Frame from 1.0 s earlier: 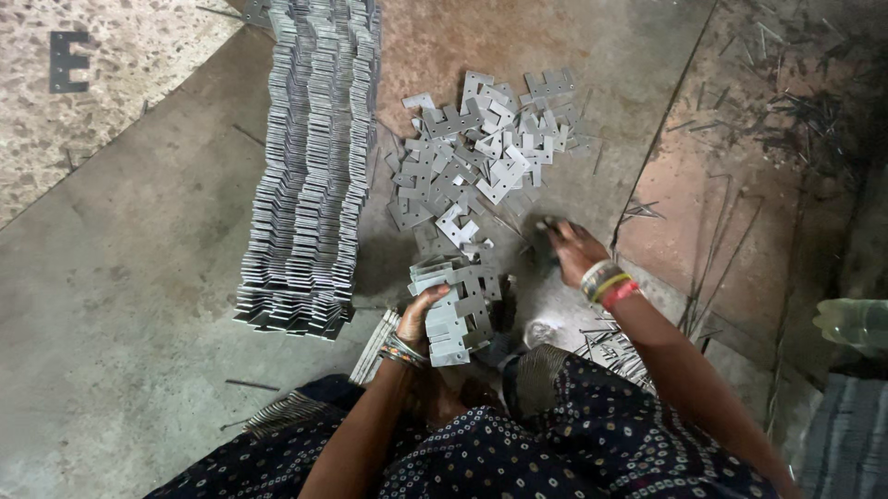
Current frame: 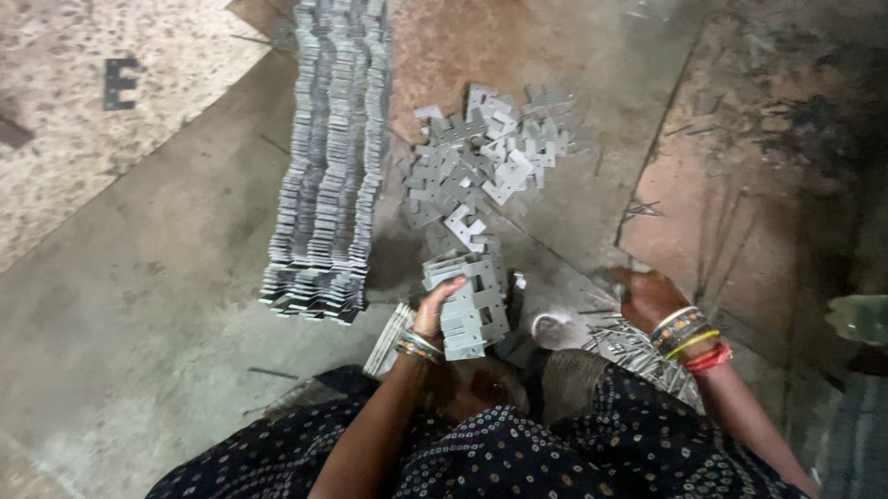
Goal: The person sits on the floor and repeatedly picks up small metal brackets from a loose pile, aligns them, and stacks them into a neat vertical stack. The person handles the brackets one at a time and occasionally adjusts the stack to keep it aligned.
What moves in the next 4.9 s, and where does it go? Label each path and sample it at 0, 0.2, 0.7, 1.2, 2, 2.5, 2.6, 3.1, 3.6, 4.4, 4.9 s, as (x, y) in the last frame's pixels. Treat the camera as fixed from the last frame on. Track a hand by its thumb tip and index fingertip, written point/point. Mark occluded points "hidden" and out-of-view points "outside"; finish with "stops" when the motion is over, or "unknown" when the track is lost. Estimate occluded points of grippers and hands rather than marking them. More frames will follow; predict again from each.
bunch of E-shaped metal brackets: (468, 304) (465, 303) (474, 301) (514, 284) (593, 272) (571, 261) (573, 265) (567, 262) (561, 262) (565, 269) (558, 265)
left hand: (455, 281)/(471, 276) (456, 280)/(473, 277) (459, 282)/(474, 280) (501, 267)/(507, 263) (563, 303)/(573, 272) (537, 212)/(555, 228) (539, 212)/(560, 222) (546, 220)/(547, 224) (540, 223)/(550, 230) (548, 232)/(548, 240) (434, 240)/(429, 231)
right hand: (618, 291)/(599, 278) (548, 280)/(525, 273) (512, 302)/(509, 266) (536, 283)/(533, 266) (566, 295)/(603, 246) (561, 289)/(595, 243) (559, 294)/(592, 244) (555, 294)/(598, 244) (549, 294)/(585, 248) stops

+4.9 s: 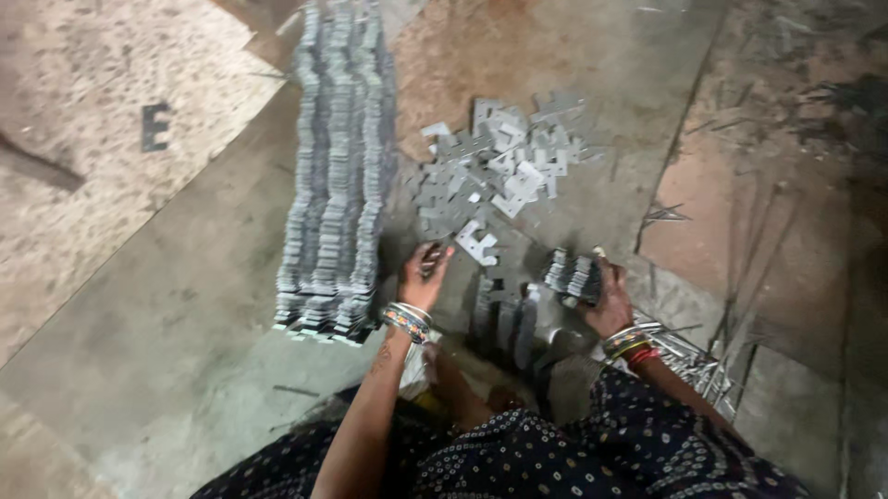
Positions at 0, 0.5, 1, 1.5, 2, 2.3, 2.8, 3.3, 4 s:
bunch of E-shaped metal brackets: (572, 274) (566, 276) (564, 278) (557, 272) (525, 253) (521, 255) (497, 268) (495, 257) (495, 257)
grey E-shaped metal bracket: (505, 263) (505, 263) (505, 263) (487, 279) (482, 289) stops
left hand: (448, 256)/(443, 247) (464, 264)/(474, 248) (477, 251)/(486, 242) (470, 280)/(479, 254) (464, 287)/(475, 262) (457, 296)/(478, 268) (467, 295)/(484, 273) (456, 293)/(479, 275) (471, 293)/(473, 269)
right hand: (570, 302)/(600, 252) (568, 301)/(593, 248) (558, 304)/(588, 253) (553, 300)/(585, 254) (527, 285)/(548, 233) (529, 282)/(543, 235) (503, 294)/(505, 252) (519, 287)/(523, 256) (496, 298)/(497, 261)

